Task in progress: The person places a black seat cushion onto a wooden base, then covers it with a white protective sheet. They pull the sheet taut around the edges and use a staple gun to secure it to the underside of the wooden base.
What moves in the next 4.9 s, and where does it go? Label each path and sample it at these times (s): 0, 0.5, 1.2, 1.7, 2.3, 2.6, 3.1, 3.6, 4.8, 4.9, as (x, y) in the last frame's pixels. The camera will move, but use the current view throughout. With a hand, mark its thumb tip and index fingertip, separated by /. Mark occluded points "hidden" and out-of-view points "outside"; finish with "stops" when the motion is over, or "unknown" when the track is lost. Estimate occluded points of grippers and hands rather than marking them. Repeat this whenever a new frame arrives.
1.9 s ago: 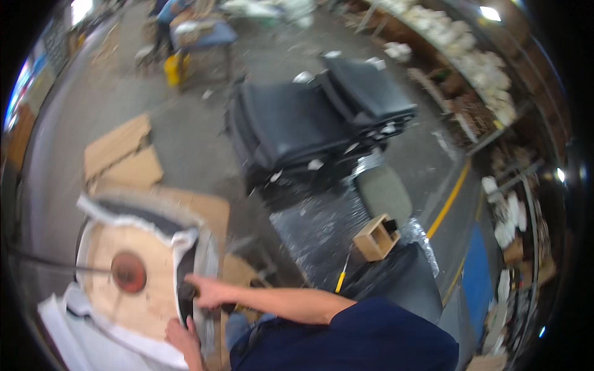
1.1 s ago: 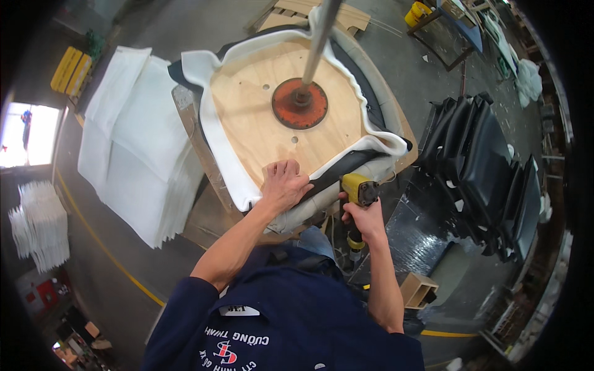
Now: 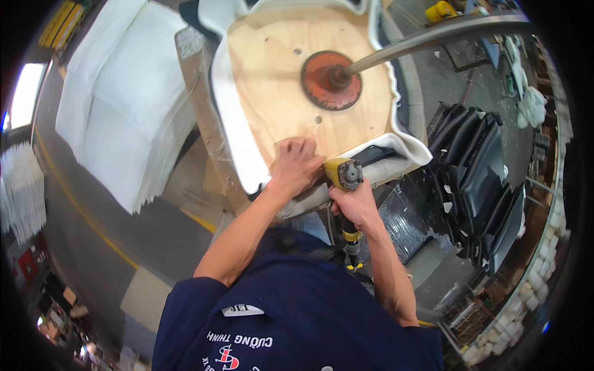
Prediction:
yellow pneumatic staple gun: (345, 184) (381, 173) (383, 167) (376, 170) (375, 166) (375, 171) (376, 175) (371, 170) (357, 171) (356, 170)
left hand: (320, 172)/(319, 163) (328, 191)/(349, 171) (342, 191)/(360, 169) (343, 190)/(356, 167) (347, 189)/(352, 167) (334, 194)/(351, 171) (336, 197)/(352, 172) (338, 196)/(351, 171) (336, 197)/(339, 171) (337, 196)/(341, 171)
right hand: (333, 191)/(332, 179) (370, 180)/(367, 169) (372, 174)/(371, 167) (365, 175)/(365, 170) (362, 174)/(362, 170) (363, 179)/(361, 172) (365, 184)/(362, 175) (359, 180)/(358, 174) (346, 184)/(346, 169) (346, 184)/(345, 167)

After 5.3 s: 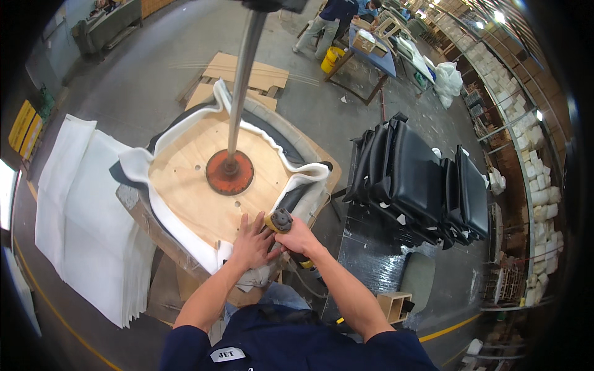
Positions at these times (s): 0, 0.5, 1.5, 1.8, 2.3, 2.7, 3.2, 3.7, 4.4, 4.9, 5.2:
yellow pneumatic staple gun: (281, 224) (330, 249) (293, 282) (304, 277) (306, 264) (308, 251) (284, 235) (276, 234) (285, 214) (278, 253) (277, 266)
plywood seat with black cushion and white sheet: (225, 180) (228, 188) (229, 190) (230, 190) (228, 187) (229, 186) (228, 185) (227, 185) (232, 182) (230, 187) (232, 190)
left hand: (280, 250)/(277, 230) (290, 233)/(287, 210) (264, 254)/(263, 245) (275, 249)/(270, 238) (274, 242)/(263, 235) (275, 234)/(264, 228) (268, 229)/(257, 225) (260, 231)/(256, 222) (266, 219)/(265, 210) (232, 270)/(224, 258) (239, 268)/(233, 263)
right hand: (277, 236)/(274, 220) (320, 257)/(329, 231) (284, 289)/(296, 261) (296, 285)/(306, 257) (298, 274)/(304, 247) (299, 263)/(300, 233) (281, 247)/(280, 224) (276, 244)/(278, 219) (285, 228)/(281, 210) (276, 266)/(278, 237) (269, 278)/(279, 251)

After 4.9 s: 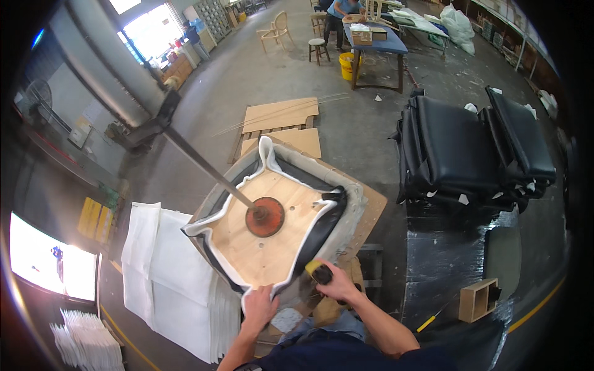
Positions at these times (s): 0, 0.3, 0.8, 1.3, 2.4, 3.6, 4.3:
yellow pneumatic staple gun: (318, 273) (321, 285) (321, 286) (315, 289) (297, 279) (293, 279) (347, 261)
left hand: (280, 295)/(272, 286) (286, 292)/(282, 289) (302, 282)/(292, 278) (293, 282)/(282, 283) (285, 274)/(278, 271) (285, 272)/(280, 270) (273, 270)/(266, 264)
right hand: (317, 285)/(316, 258) (316, 297)/(320, 270) (315, 297)/(319, 271) (309, 299)/(312, 274) (291, 290)/(295, 264) (285, 287)/(292, 265) (336, 271)/(338, 260)

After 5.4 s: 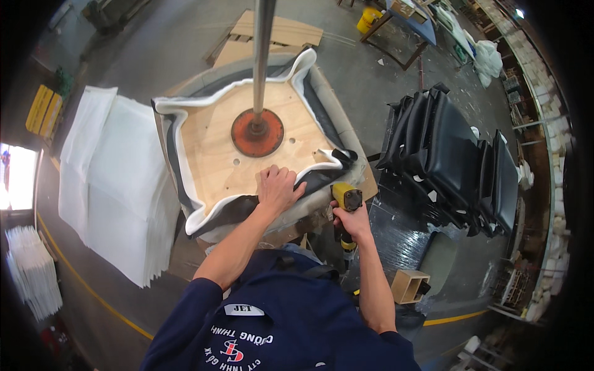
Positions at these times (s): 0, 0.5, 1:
yellow pneumatic staple gun: (346, 202) (332, 185) (324, 183)
left hand: (304, 187)/(291, 182) (306, 180)/(295, 182) (301, 175)/(292, 178)
right hand: (334, 209)/(336, 196) (320, 195)/(318, 186) (314, 192)/(314, 190)

